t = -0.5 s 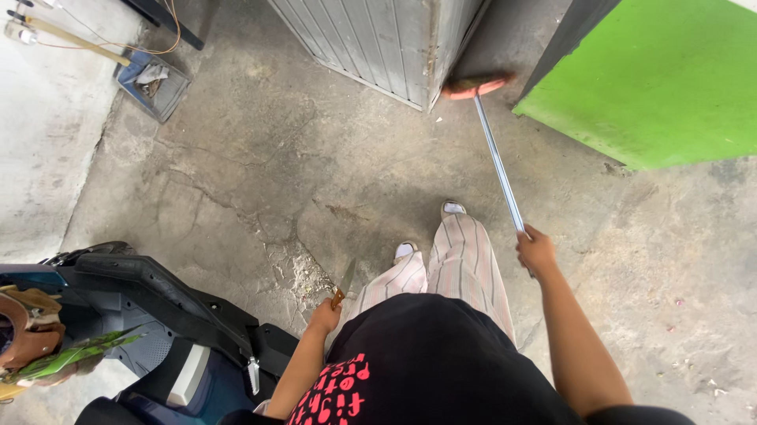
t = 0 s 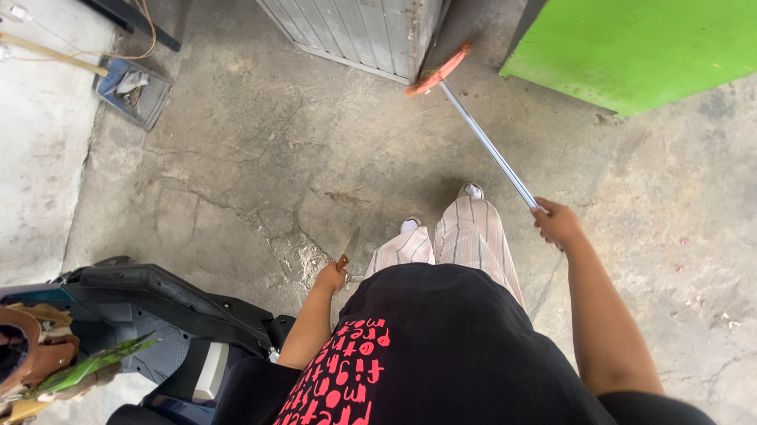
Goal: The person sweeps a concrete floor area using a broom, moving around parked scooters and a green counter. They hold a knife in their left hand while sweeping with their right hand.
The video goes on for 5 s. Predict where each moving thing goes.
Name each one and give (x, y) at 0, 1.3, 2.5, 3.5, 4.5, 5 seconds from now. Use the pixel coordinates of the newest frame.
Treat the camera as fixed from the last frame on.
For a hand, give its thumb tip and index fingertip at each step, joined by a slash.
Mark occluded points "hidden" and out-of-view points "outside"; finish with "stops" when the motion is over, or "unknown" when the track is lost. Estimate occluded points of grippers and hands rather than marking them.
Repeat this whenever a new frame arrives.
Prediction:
orange broom with pale blue handle: (480, 133) outside outside outside outside outside
kitchen knife with wooden handle: (349, 250) (479, 252) (751, 218) outside outside outside
left hand: (348, 264)/(339, 263) (488, 258)/(467, 256) (747, 212)/(735, 199) outside outside outside
right hand: (535, 212)/(536, 203) outside outside outside outside outside

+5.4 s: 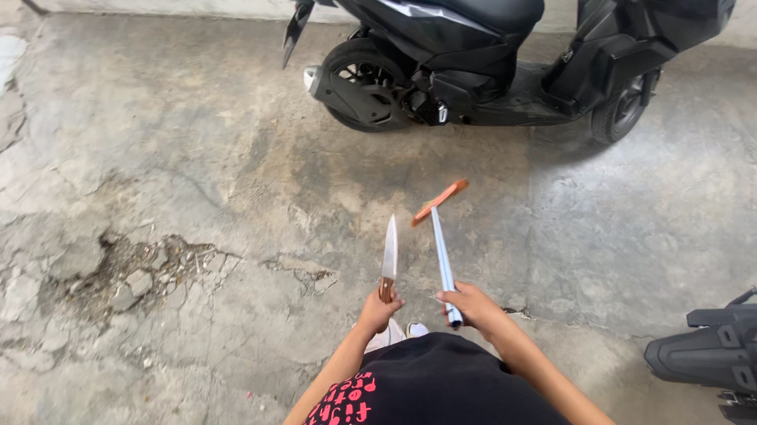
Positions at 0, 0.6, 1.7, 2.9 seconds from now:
orange broom with pale blue handle: (442, 251) (393, 134) (751, 128) outside
kitchen knife with wooden handle: (389, 259) (449, 98) (732, 108) outside
left hand: (404, 304)/(396, 296) (447, 142)/(437, 133) (701, 107)/(688, 112) outside
right hand: (441, 296)/(441, 299) (464, 138)/(456, 138) outside outside

